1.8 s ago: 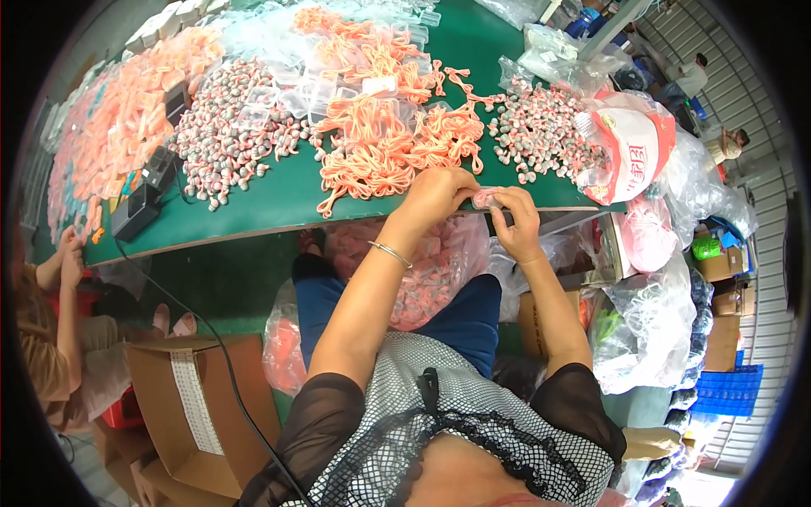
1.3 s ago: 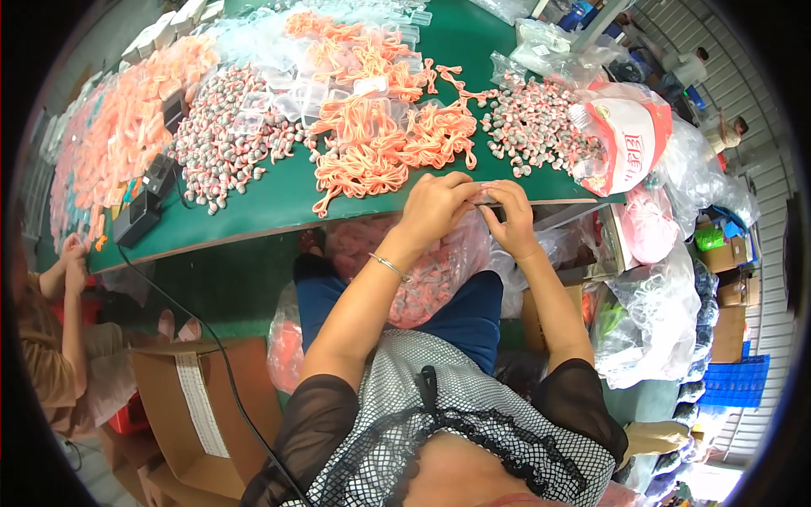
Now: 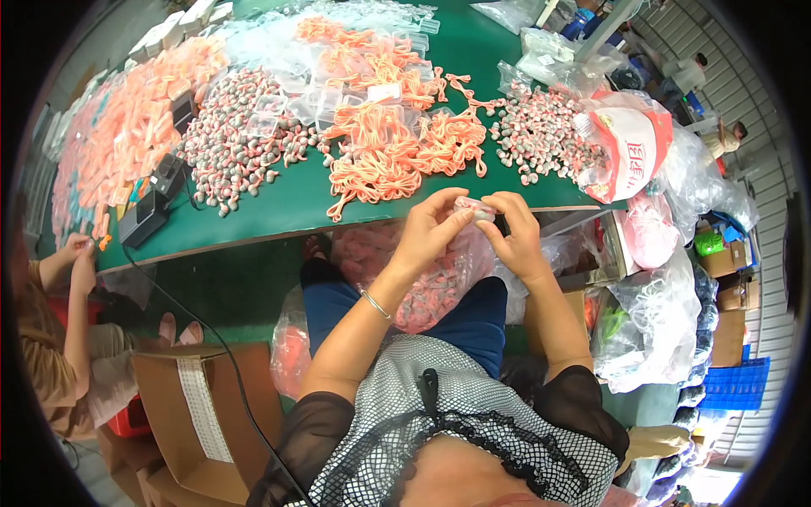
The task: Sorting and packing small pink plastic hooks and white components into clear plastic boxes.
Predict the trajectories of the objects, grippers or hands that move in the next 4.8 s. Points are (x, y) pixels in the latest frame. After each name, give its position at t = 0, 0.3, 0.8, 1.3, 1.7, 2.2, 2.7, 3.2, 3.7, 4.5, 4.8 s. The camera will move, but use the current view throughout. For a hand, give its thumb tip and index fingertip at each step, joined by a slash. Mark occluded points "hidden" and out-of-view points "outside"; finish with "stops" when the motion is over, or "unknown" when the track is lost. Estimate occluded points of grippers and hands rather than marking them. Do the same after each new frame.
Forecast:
clear plastic box with pink contents: (474, 209) (473, 204) (469, 202) (463, 202) (464, 204) (464, 204) (463, 210) (475, 227) (444, 249) hidden hidden
left hand: (469, 212)/(468, 194) (467, 213)/(462, 184) (459, 198)/(459, 175) (455, 196)/(456, 175) (451, 202)/(457, 180) (451, 199)/(456, 183) (448, 207)/(454, 189) (466, 233)/(467, 214) (439, 256)/(435, 230) (421, 212)/(423, 201) (420, 194)/(424, 187)
right hand: (479, 223)/(486, 201) (482, 212)/(486, 194) (484, 202)/(485, 191) (476, 207)/(477, 193) (479, 217)/(479, 203) (478, 218)/(479, 203) (474, 228)/(476, 212) (483, 236)/(487, 218) (446, 261)/(446, 247) (494, 152)/(491, 145) (418, 105)/(428, 72)

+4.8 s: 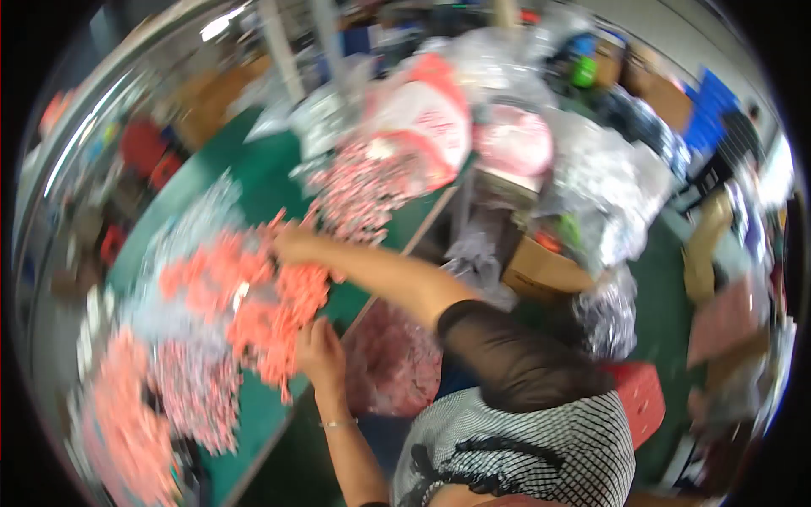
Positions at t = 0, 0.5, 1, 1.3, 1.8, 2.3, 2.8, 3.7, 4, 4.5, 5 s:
clear hinged plastic box: hidden hidden hidden (293, 196) (373, 268) (369, 278) (373, 276) (371, 281) (370, 281) (364, 274) (366, 273)
left hand: (326, 326)/(323, 320) (330, 306)/(325, 294) (325, 304)/(323, 296) (338, 306)/(336, 298) (340, 312)/(339, 306) (277, 373)/(268, 365) (256, 363)/(247, 359) (257, 370)/(251, 367) (355, 312)/(348, 307) (360, 288)/(354, 286) (368, 299)/(349, 286)
right hand: (276, 259)/(261, 228) (278, 257)/(274, 247) (265, 213)/(262, 206) (303, 187)/(302, 182) (363, 253)/(362, 251) (371, 273)/(367, 266) (369, 274)/(362, 270) (367, 235)/(365, 231) (384, 271)/(376, 268) (374, 277)/(365, 278) (350, 252)/(346, 248)

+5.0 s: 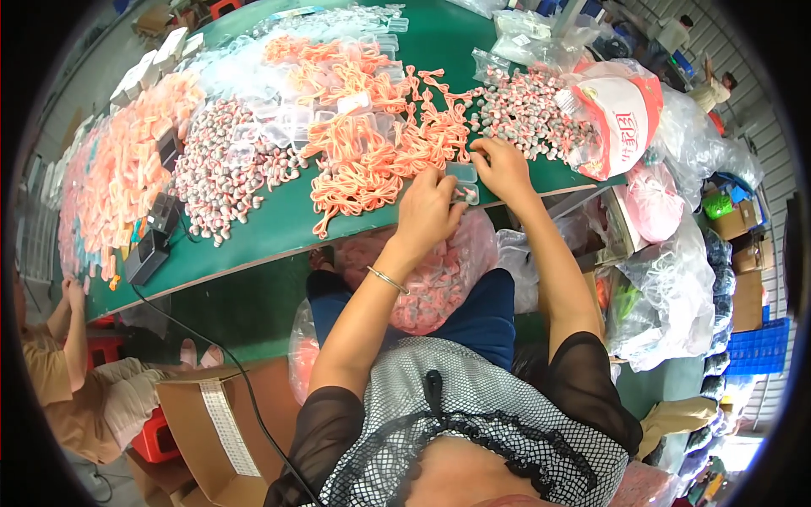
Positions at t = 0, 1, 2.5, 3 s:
coiled peach-pink cord: (463, 152) (480, 166) (462, 189) (464, 188)
right hand: (474, 155)/(473, 148) (495, 170)/(493, 164) (481, 189)/(478, 184) (485, 175)/(480, 167)

